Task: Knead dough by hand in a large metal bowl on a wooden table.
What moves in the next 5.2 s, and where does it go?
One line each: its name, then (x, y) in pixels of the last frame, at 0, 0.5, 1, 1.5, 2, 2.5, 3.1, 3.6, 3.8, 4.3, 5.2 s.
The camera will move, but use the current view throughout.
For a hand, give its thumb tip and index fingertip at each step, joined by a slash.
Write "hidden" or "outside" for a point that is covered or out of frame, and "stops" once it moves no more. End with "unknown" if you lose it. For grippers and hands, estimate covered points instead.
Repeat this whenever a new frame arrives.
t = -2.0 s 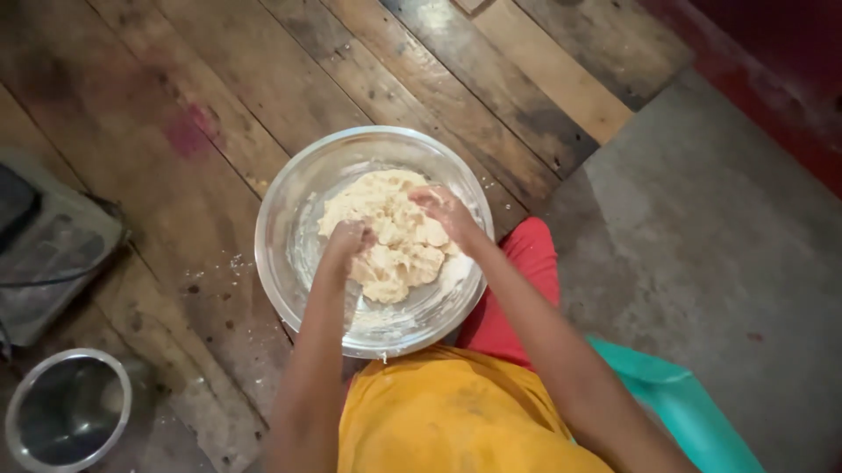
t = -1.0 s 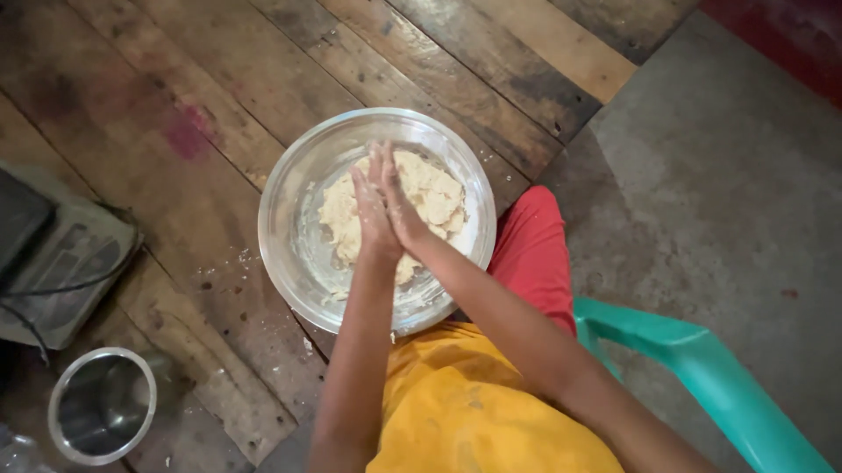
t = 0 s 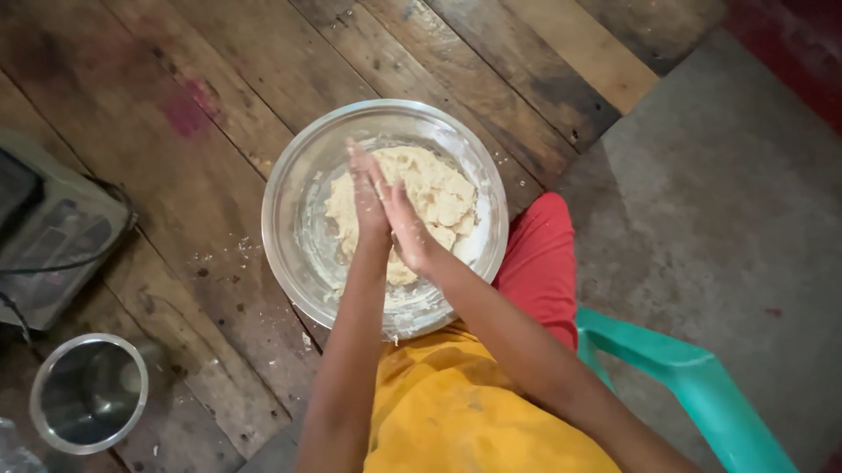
pale lump of dough: (404, 210) (404, 210) (395, 215) (387, 214) (392, 221) (388, 218) (399, 241) (411, 242) (405, 240) (413, 239) (412, 247)
left hand: (358, 163)/(358, 141) (422, 190)/(416, 171) (347, 227)/(332, 202) (361, 222)/(333, 199) (360, 223)/(341, 199) (367, 223)/(347, 200) (366, 220)/(362, 197) (372, 210)/(364, 194) (377, 207)/(370, 191) (398, 213)/(371, 198) (278, 224)/(277, 210)
right hand: (400, 182)/(373, 164) (446, 152)/(407, 160) (430, 201)/(446, 160) (414, 209)/(425, 175) (415, 265)/(409, 256) (371, 179)/(377, 150) (410, 286)/(398, 274) (415, 306)/(409, 300) (406, 301)/(402, 294) (410, 274)/(408, 274) (441, 190)/(423, 183)

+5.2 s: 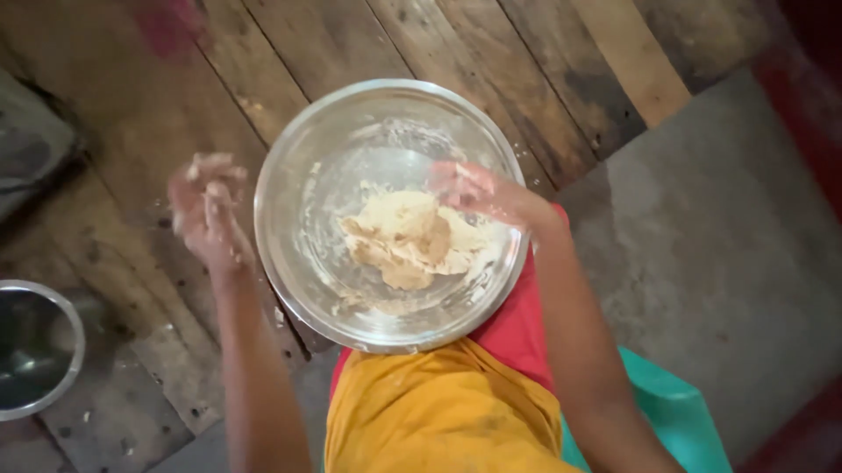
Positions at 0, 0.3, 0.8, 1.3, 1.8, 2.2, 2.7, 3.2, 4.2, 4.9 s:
pale lump of dough: (412, 238) (412, 235) (417, 219) (408, 233) (421, 260) (433, 251) (400, 233) (391, 220) (409, 218) (409, 171)
large metal bowl: (392, 215) (392, 215) (392, 215) (392, 215) (392, 215) (392, 215) (406, 214) (412, 206) (415, 173) (404, 154)
left hand: (263, 189)/(265, 171) (418, 230)/(414, 198) (411, 186)/(404, 178) (406, 163)/(407, 162) (431, 294)/(410, 234) (292, 239)/(257, 216) (303, 213)/(278, 206) (307, 202)/(282, 197) (311, 187)/(280, 185) (309, 186)/(280, 182)
right hand: (457, 182)/(434, 168) (429, 218)/(436, 193) (437, 181)/(441, 175) (432, 201)/(431, 186) (439, 283)/(434, 242) (486, 231)/(494, 208) (417, 236)/(439, 220) (347, 243)/(353, 239) (398, 271)/(387, 255) (403, 114)/(398, 105)

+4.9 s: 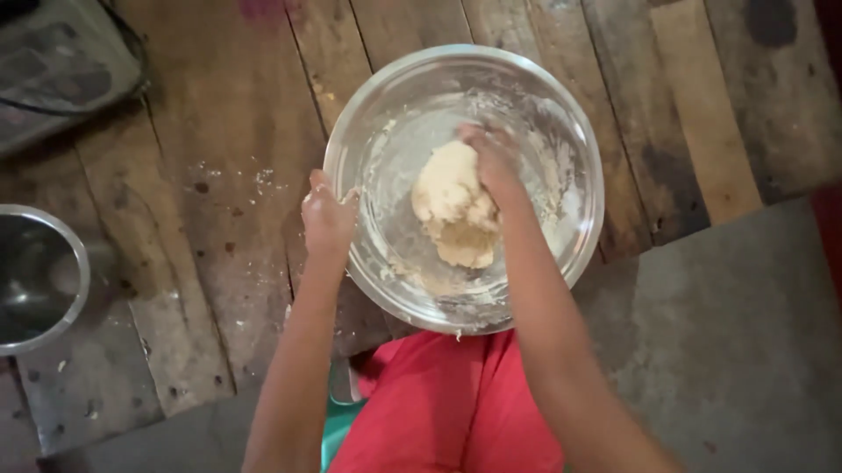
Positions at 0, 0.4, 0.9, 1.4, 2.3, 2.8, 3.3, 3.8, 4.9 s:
pale lump of dough: (457, 204) (451, 234) (497, 209) (450, 210) (482, 171) (483, 207) (483, 207) (483, 207) (477, 195)
large metal bowl: (462, 189) (466, 229) (465, 212) (471, 203) (487, 203) (526, 237) (523, 251) (509, 223) (511, 247)
left hand: (356, 194)/(328, 183) (349, 194)/(323, 184) (356, 204)/(331, 192) (353, 203)/(328, 197) (364, 207)/(340, 200) (395, 204)/(377, 192) (437, 213)/(422, 187) (370, 210)/(350, 201) (372, 217)/(347, 209)
right hand: (469, 146)/(465, 135) (394, 274)/(395, 260) (540, 169)/(546, 163) (376, 200)/(380, 176) (461, 114)/(472, 102) (482, 227)/(485, 208) (501, 230)/(503, 227) (547, 237)/(550, 226) (475, 222)/(473, 202)

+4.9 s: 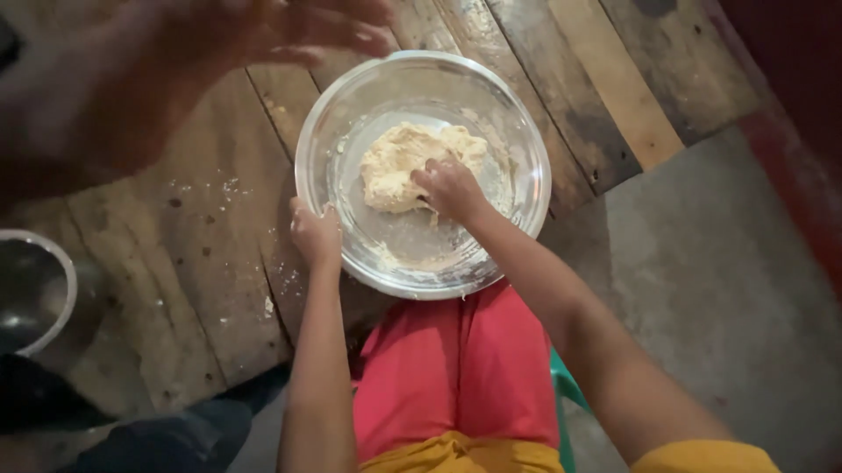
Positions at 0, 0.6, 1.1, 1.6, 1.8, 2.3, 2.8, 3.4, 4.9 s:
pale lump of dough: (414, 167) (435, 193) (436, 192) (480, 219) (470, 223) (453, 206) (449, 198) (451, 198) (448, 191)
large metal bowl: (422, 175) (440, 207) (446, 194) (446, 209) (443, 205) (434, 196) (421, 191) (420, 184) (412, 197)
left hand: (329, 206)/(305, 202) (342, 207)/(319, 197) (343, 208)/(323, 202) (348, 210)/(325, 204) (346, 211)/(323, 206) (343, 211)/(323, 206) (336, 219)/(312, 210) (340, 215)/(316, 209) (453, 207)/(448, 210)
right hand: (422, 195)/(416, 178) (422, 247)/(405, 222) (380, 171)/(383, 145) (504, 264)/(504, 237) (486, 254)/(489, 250) (439, 214)/(442, 212) (459, 251)/(465, 251) (404, 243)/(413, 246) (475, 217)/(474, 208)

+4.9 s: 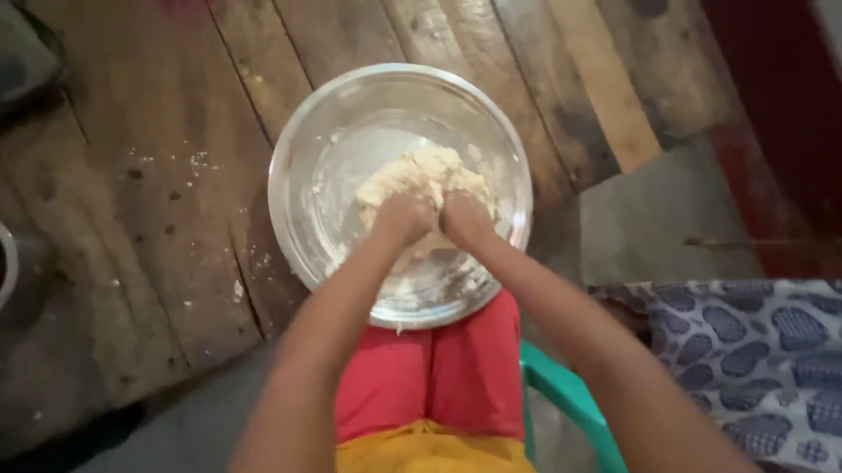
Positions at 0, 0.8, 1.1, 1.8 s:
pale lump of dough: (424, 194) (396, 239) (390, 232) (397, 225)
left hand: (428, 211)/(422, 213) (396, 204)/(392, 208) (394, 186)/(391, 189) (378, 262)/(378, 260)
right hand: (450, 221)/(449, 212) (416, 211)/(422, 211) (407, 189)/(410, 190) (406, 246)/(407, 248)

